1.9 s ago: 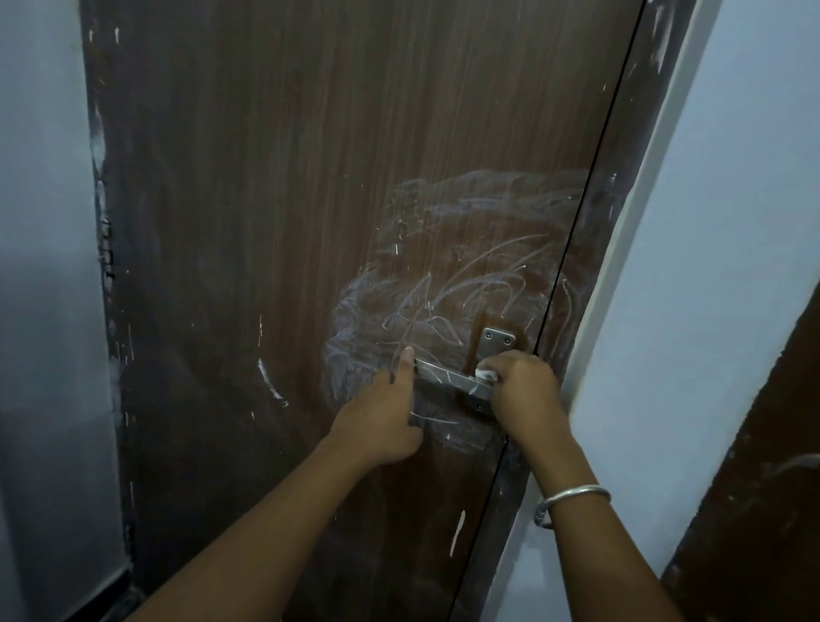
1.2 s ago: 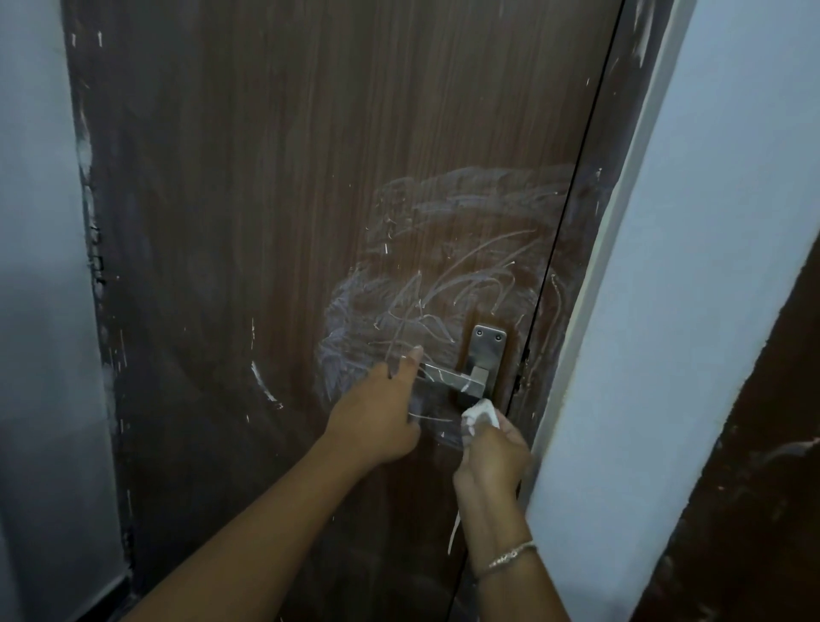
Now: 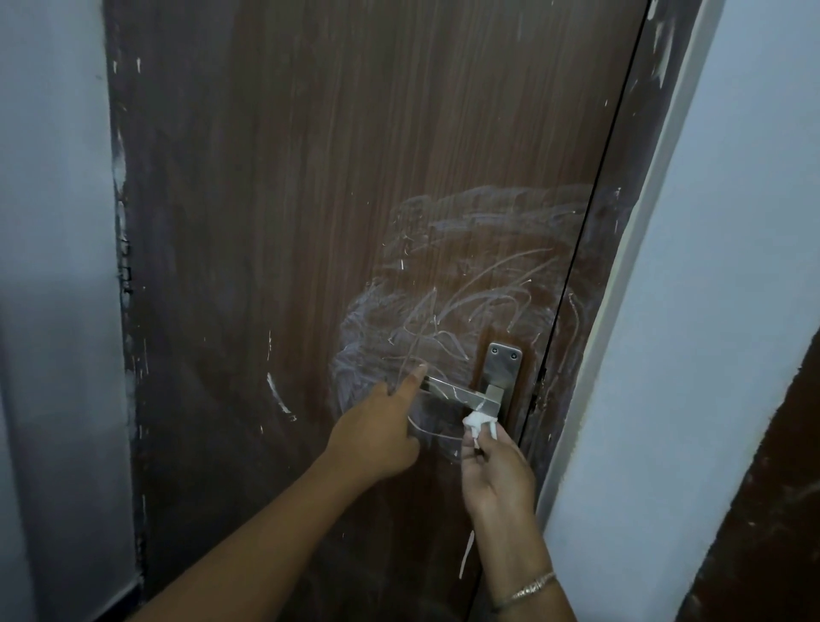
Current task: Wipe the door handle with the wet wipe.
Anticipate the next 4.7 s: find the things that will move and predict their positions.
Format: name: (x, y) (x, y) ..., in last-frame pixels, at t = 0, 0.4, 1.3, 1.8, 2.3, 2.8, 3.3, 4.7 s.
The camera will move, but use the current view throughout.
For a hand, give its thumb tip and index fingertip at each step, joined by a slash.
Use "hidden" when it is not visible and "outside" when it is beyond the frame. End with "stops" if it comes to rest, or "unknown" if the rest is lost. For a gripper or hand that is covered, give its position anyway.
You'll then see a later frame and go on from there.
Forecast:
white wet wipe: (479, 422) (440, 404) (414, 391) (402, 385) (420, 371) (443, 380) (489, 394) (410, 447)
left hand: (413, 434)/(425, 353) (398, 433)/(404, 353) (379, 436)/(379, 355) (374, 438)/(372, 360) (387, 446)/(388, 366) (388, 451)/(389, 368) (393, 454)/(394, 370) (398, 426)/(401, 360)
right hand: (473, 431)/(481, 419) (437, 410)/(443, 398) (404, 401)/(409, 388) (412, 390)/(403, 371) (425, 379)/(408, 368) (461, 385)/(438, 375) (503, 407)/(482, 394) (402, 449)/(398, 436)

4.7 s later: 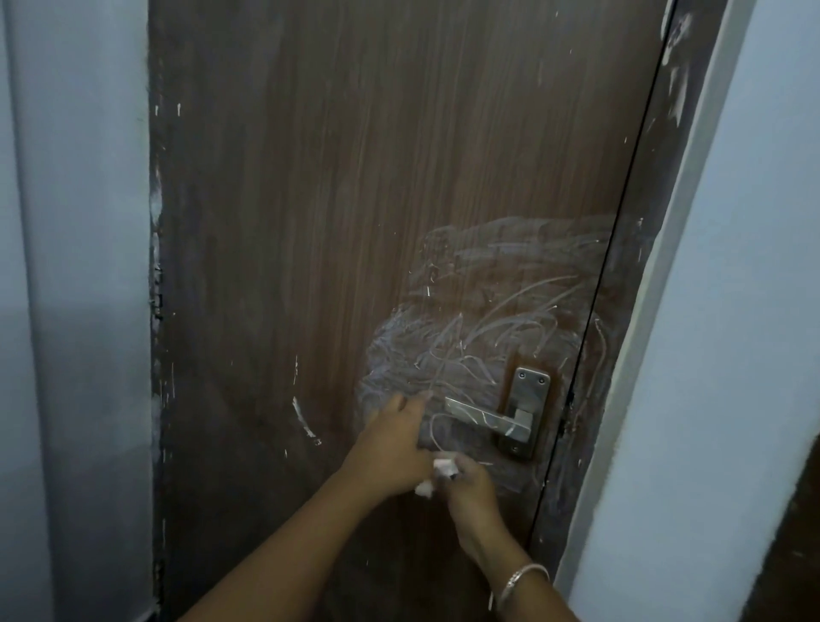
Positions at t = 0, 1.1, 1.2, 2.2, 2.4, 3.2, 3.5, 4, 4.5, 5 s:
white wet wipe: (439, 472) (466, 409) (463, 409) (484, 432) (486, 434) (474, 429) (450, 423) (436, 423) (445, 406) (448, 421)
left hand: (429, 451)/(429, 385) (431, 438)/(445, 390) (434, 437)/(446, 390) (430, 432)/(437, 405) (433, 434)/(437, 406) (432, 426)/(443, 405) (437, 426)/(445, 397) (428, 428)/(448, 391) (434, 406)/(450, 370) (437, 417)/(453, 380)
right hand: (430, 474)/(426, 461) (451, 413)/(453, 394) (447, 411)/(450, 394) (488, 431)/(489, 432) (505, 438)/(498, 429) (485, 421)/(471, 407) (458, 419)/(445, 411) (421, 433)/(423, 418) (431, 409)/(437, 411) (430, 421)/(432, 411)

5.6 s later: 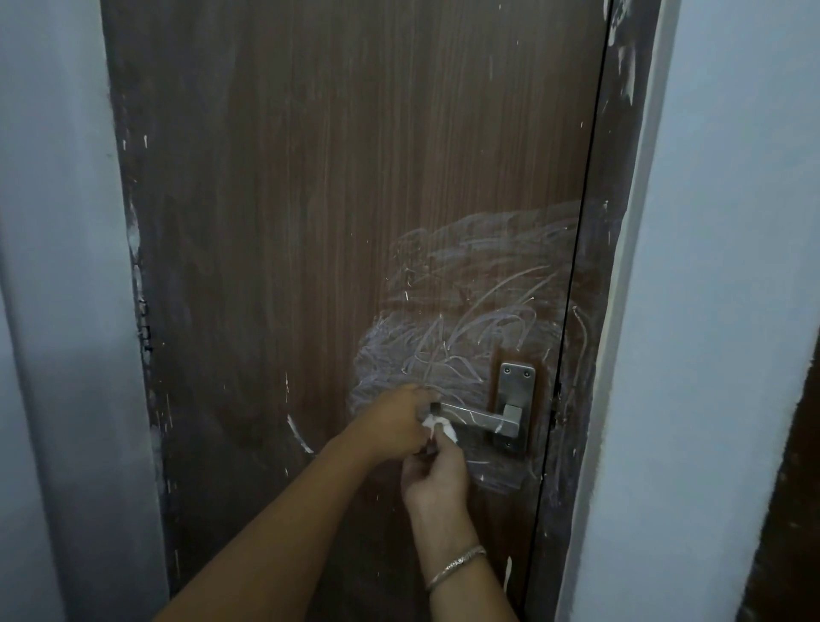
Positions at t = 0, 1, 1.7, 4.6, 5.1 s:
left hand: (428, 428)/(442, 389) (431, 419)/(441, 398) (432, 423)/(436, 408) (458, 428)/(457, 398) (451, 431)/(456, 401)

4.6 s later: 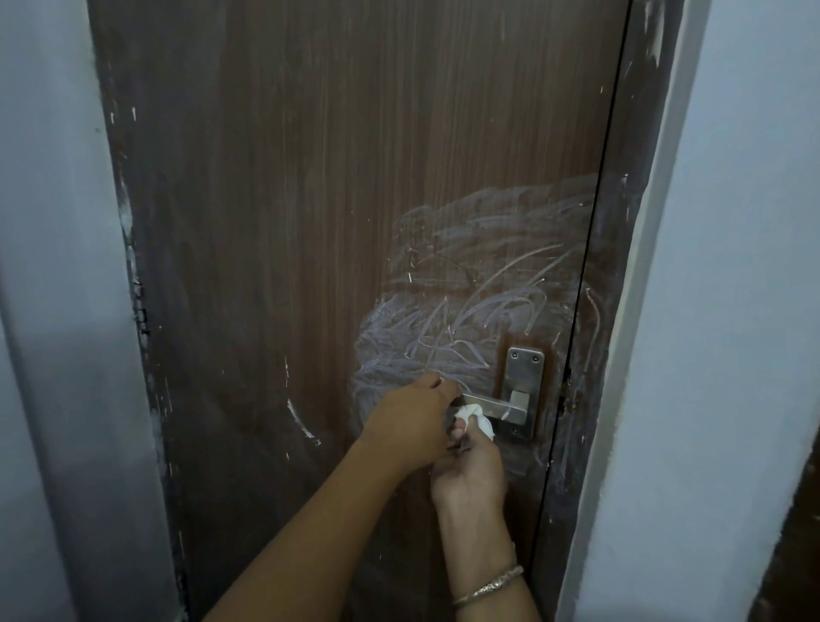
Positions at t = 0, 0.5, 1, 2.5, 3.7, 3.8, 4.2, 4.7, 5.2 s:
white wet wipe: hidden hidden (491, 426) (489, 397) hidden hidden hidden (471, 377) (451, 367)
left hand: (463, 415)/(462, 384) (456, 417)/(461, 386) (453, 420)/(460, 385) (448, 430)/(462, 388) (435, 429)/(456, 380) (432, 428)/(453, 383) (432, 425)/(452, 378) (424, 435)/(443, 368) (430, 444)/(448, 381)

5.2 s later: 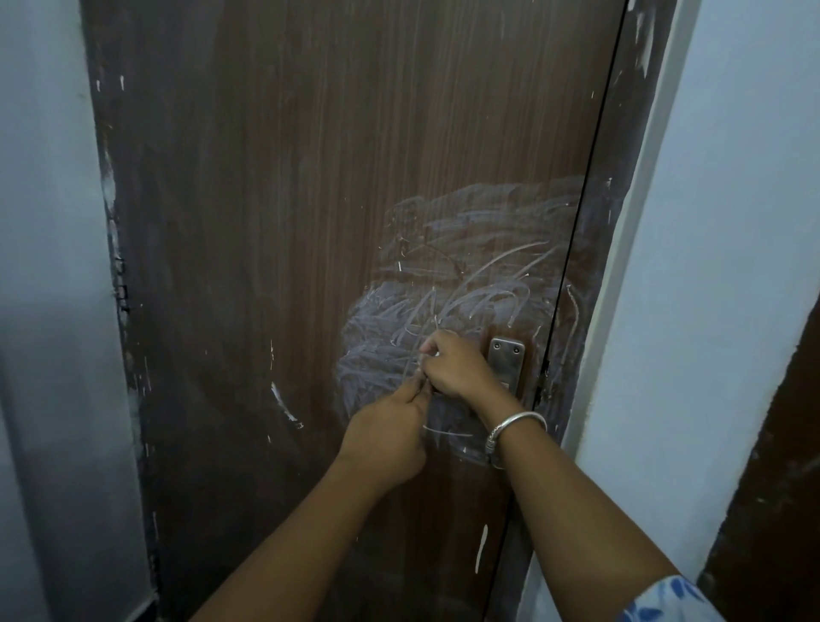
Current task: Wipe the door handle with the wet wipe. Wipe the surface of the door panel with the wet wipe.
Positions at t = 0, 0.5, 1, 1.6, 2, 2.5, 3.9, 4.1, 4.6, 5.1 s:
white wet wipe: (436, 355) (437, 355) hidden hidden hidden hidden (388, 229) (418, 203) (437, 190) (531, 192)
left hand: (412, 427)/(432, 369) (411, 432)/(433, 369) (417, 434)/(428, 402) (413, 435)/(433, 368) (416, 438)/(433, 365) (418, 438)/(430, 394) (377, 307)/(378, 239) (376, 310)/(378, 239) (380, 302)/(391, 227) (397, 296)/(411, 222)
right hand: (424, 360)/(422, 363) (425, 361)/(417, 352) (426, 360)/(416, 351) (450, 384)/(450, 373) (467, 378)/(456, 376) (437, 369)/(435, 356) (382, 288)/(372, 229) (389, 269)/(406, 201) (390, 246)/(422, 179) (441, 226)/(516, 174)

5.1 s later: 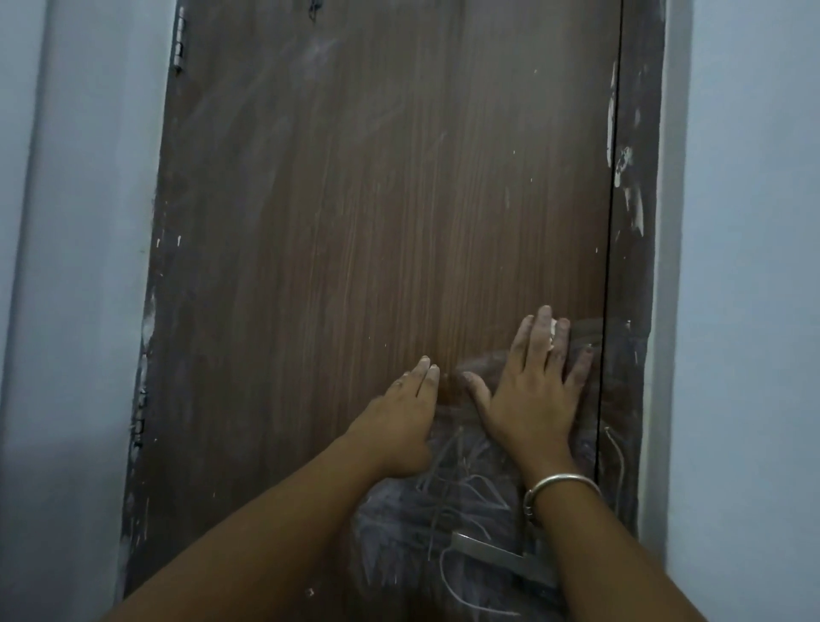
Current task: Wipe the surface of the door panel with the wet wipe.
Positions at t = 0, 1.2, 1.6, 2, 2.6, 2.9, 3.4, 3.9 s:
white wet wipe: (552, 333) (621, 361) (539, 376) (524, 368) (457, 381) (438, 388) (429, 391) (444, 375)
left hand: (424, 441)/(435, 362) (471, 456)/(473, 373) (475, 463)/(481, 378) (444, 462)/(446, 380) (436, 459)/(430, 379) (419, 460)/(414, 379) (446, 460)/(427, 397) (397, 433)/(401, 383)
right hand: (466, 366)/(535, 316) (527, 394)/(599, 346) (477, 442)/(519, 364) (456, 434)/(501, 353) (438, 455)/(450, 376) (419, 469)/(417, 384) (439, 398)/(448, 368) (446, 385)/(433, 370)

